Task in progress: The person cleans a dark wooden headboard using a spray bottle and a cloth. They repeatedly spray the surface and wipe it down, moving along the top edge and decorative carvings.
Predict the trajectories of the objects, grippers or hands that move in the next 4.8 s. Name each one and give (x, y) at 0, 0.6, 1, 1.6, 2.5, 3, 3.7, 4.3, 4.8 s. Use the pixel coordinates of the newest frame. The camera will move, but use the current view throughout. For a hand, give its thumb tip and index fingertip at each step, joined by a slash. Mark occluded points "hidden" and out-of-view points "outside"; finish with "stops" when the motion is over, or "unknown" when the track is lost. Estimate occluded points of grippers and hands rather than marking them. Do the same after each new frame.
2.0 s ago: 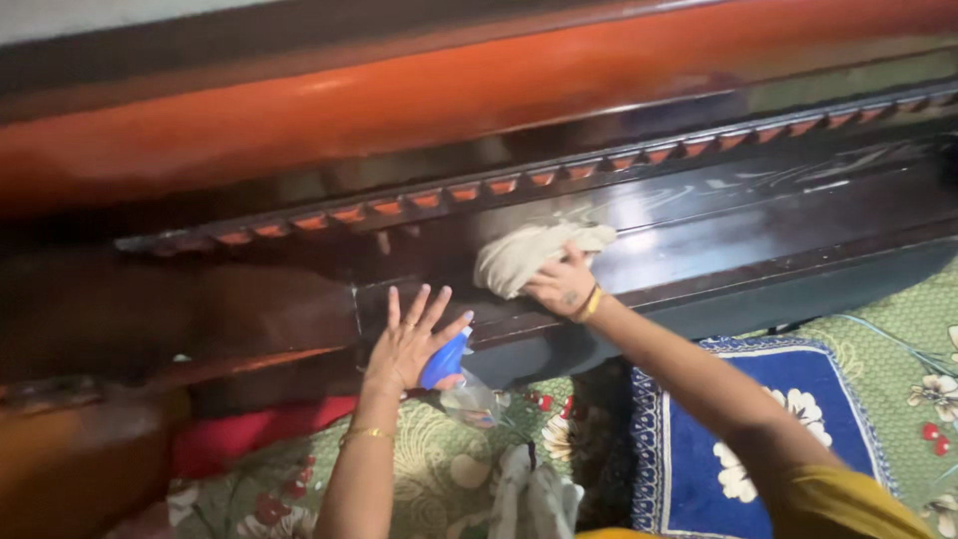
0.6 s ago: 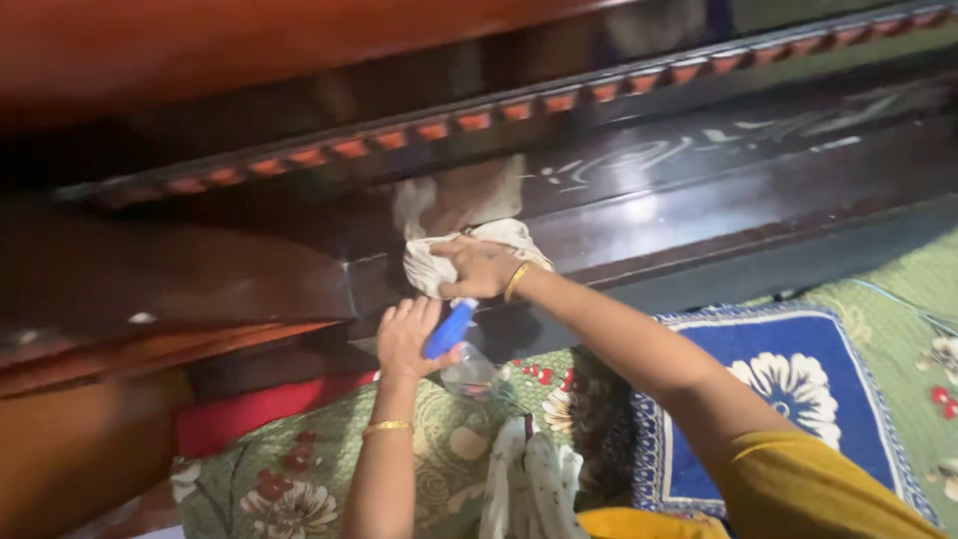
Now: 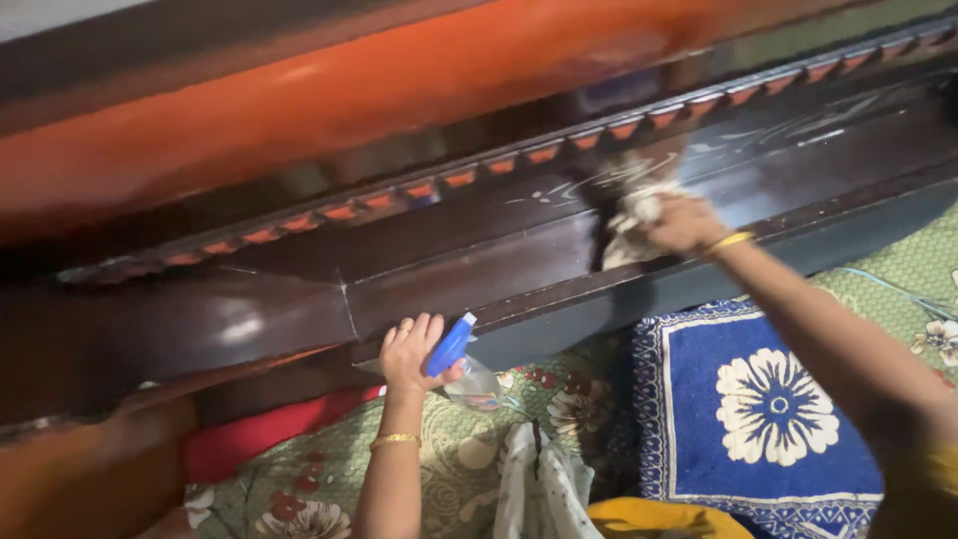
clear spray bottle with blue nozzle: (467, 373) (470, 396) (477, 395) (457, 382) (455, 353) (470, 340) (512, 365) (603, 344) (707, 290)
off-white cleaning cloth: (641, 225) (438, 294) (440, 297) (501, 267) (529, 240) (812, 165) (547, 287) (563, 269) (821, 223)
left hand: (471, 358)/(440, 319) (480, 379)/(454, 334) (486, 377)/(461, 334) (460, 368)/(431, 325) (456, 340)/(426, 300) (455, 325)/(446, 276) (496, 363)/(500, 316) (593, 357)/(602, 315) (714, 293)/(726, 258)
right hand: (637, 231)/(634, 214) (379, 343)/(377, 316) (395, 357)/(387, 342) (512, 284)/(512, 258) (467, 284)/(482, 263) (894, 159)/(900, 155) (534, 325)/(553, 306) (573, 299)/(569, 277) (845, 197)/(841, 174)

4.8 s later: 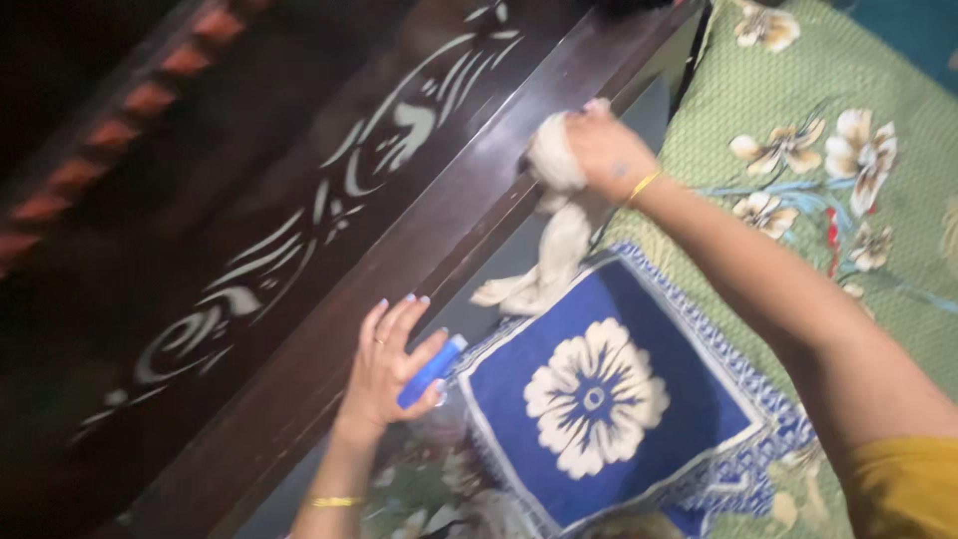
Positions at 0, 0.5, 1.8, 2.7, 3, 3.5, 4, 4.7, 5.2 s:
clear spray bottle with blue nozzle: (430, 386) (435, 392) (447, 421) (437, 453) (427, 458) (448, 396) (413, 406) (430, 355) (422, 369)
off-white cleaning cloth: (557, 210) (507, 235) (508, 232) (518, 251) (471, 274) (493, 247) (583, 126) (616, 148) (491, 222)
left hand: (440, 383)/(440, 334) (448, 342)/(456, 312) (462, 371)/(458, 334) (457, 406)/(452, 361) (446, 419)/(440, 375) (462, 373)/(452, 339) (397, 358)/(375, 321) (381, 313)/(364, 295) (406, 367)/(389, 342)
right hand: (564, 173)/(546, 152) (519, 259)/(493, 222) (465, 192)/(478, 175) (464, 202)/(475, 173) (452, 200)/(464, 161) (475, 211)/(489, 178) (616, 47)/(623, 5) (598, 100)/(589, 63) (431, 297)/(446, 278)

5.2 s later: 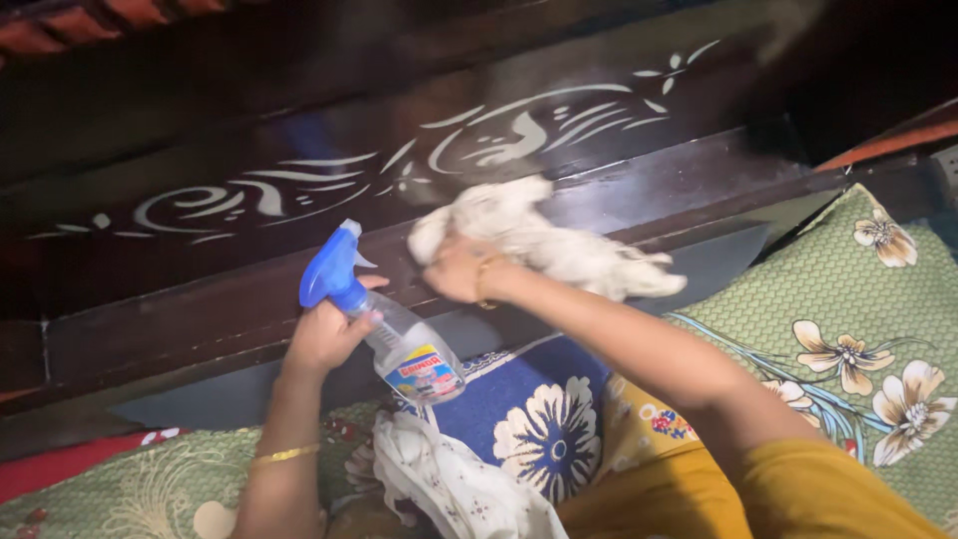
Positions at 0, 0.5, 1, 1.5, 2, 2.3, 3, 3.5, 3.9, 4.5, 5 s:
clear spray bottle with blue nozzle: (391, 329) (380, 341) (384, 323) (377, 331) (376, 333) (365, 340) (387, 323) (420, 313) (490, 323) (485, 317) (494, 331)
off-white cleaning cloth: (531, 240) (670, 199) (588, 206) (460, 248) (483, 248) (668, 223) (551, 235) (658, 184) (698, 169) (746, 71) (638, 90)
left hand: (378, 318)/(376, 287) (377, 352)/(366, 315) (387, 334)/(372, 260) (388, 352)/(369, 246) (377, 341)/(354, 239) (364, 348)/(340, 245) (380, 333)/(357, 231) (428, 315)/(404, 217) (517, 310)/(533, 235) (510, 307)/(525, 227) (518, 310)/(526, 241)
right hand: (438, 272)/(459, 264) (591, 200)/(634, 216) (559, 247)/(568, 243) (407, 283)/(402, 275) (448, 262)/(443, 249) (695, 177)/(704, 176) (579, 214)/(629, 187) (709, 167)/(729, 164) (700, 168)/(722, 135) (758, 55)/(784, 39) (533, 117)/(553, 70)

